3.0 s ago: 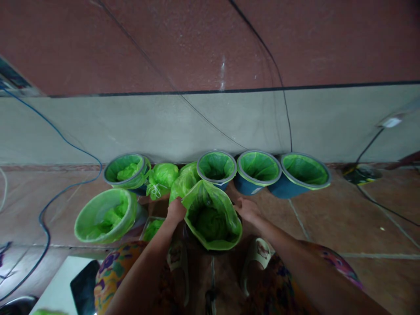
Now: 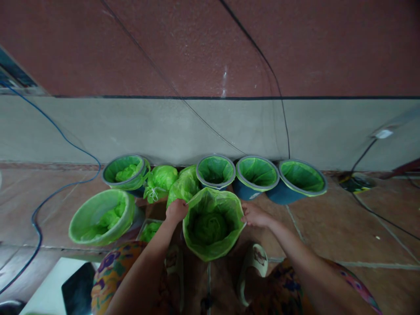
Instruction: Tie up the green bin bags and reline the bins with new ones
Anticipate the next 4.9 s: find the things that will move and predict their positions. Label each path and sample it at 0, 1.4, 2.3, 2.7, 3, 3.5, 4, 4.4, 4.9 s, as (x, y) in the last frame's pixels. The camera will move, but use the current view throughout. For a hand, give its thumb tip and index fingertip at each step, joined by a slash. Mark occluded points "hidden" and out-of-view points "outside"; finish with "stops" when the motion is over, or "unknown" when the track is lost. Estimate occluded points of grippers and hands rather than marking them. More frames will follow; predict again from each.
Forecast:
left hand: (187, 206)/(187, 210) (172, 182)/(169, 187) (232, 212)/(231, 210) (223, 199)/(224, 210) (221, 197)/(223, 207) (221, 211)/(225, 208) (219, 203)/(221, 203) (206, 203)/(202, 206) (220, 199)/(220, 203)
right hand: (243, 221)/(239, 215) (260, 189)/(261, 184) (224, 191)/(219, 184) (225, 206)/(222, 207) (228, 203)/(226, 208) (225, 211)/(217, 204) (220, 206)/(216, 205) (234, 206)/(232, 209) (228, 203)/(226, 209)

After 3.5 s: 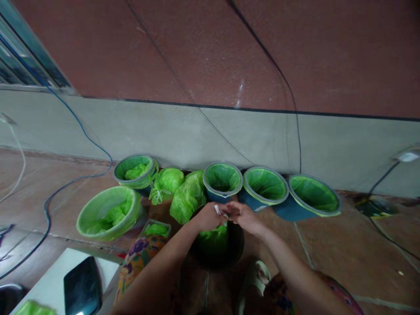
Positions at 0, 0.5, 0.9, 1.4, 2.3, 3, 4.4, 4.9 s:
left hand: (227, 220)/(232, 218) (226, 211)/(228, 212) (212, 210)/(208, 213) (228, 208)/(226, 211) (225, 212)/(223, 212) (222, 212)/(226, 211) (222, 217)/(222, 219) (222, 218)/(226, 216)
right hand: (231, 221)/(223, 212) (226, 214)/(222, 214) (240, 217)/(237, 219) (234, 213)/(232, 218) (228, 213)/(226, 212) (231, 213)/(225, 215) (227, 232)/(223, 229) (227, 205)/(224, 197)

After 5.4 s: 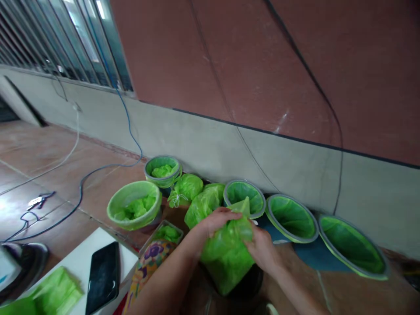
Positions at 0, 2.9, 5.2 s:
filled green drawstring bin bag: (228, 251) (180, 205) (180, 205)
empty green bin bag: hidden (139, 221) (235, 193)
left hand: (240, 217)/(242, 222) (198, 182)/(202, 191) unknown
right hand: (239, 238)/(235, 217) (163, 241)/(164, 237) (250, 193)/(248, 191)

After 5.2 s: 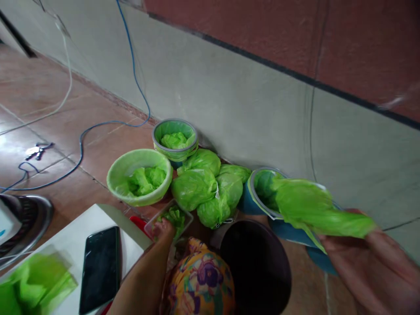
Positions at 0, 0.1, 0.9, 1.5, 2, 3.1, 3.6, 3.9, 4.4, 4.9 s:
empty green bin bag: (312, 208) (338, 219) hidden hidden hidden outside outside outside hidden outside
right hand: (362, 223)/(354, 216) (395, 245)/(385, 237) unknown

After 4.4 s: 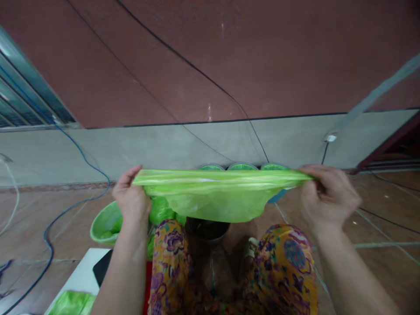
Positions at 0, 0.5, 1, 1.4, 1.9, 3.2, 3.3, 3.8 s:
empty green bin bag: (220, 192) (218, 211) (210, 217) (211, 222) (209, 234) (210, 243) (212, 240) (221, 241)
left hand: (150, 180)/(146, 173) (177, 203)/(176, 196) (194, 212)/(196, 200) (187, 213)/(196, 200) (190, 209)/(195, 209) (204, 209)/(209, 206) (205, 211)/(209, 206) (212, 202)/(210, 188)

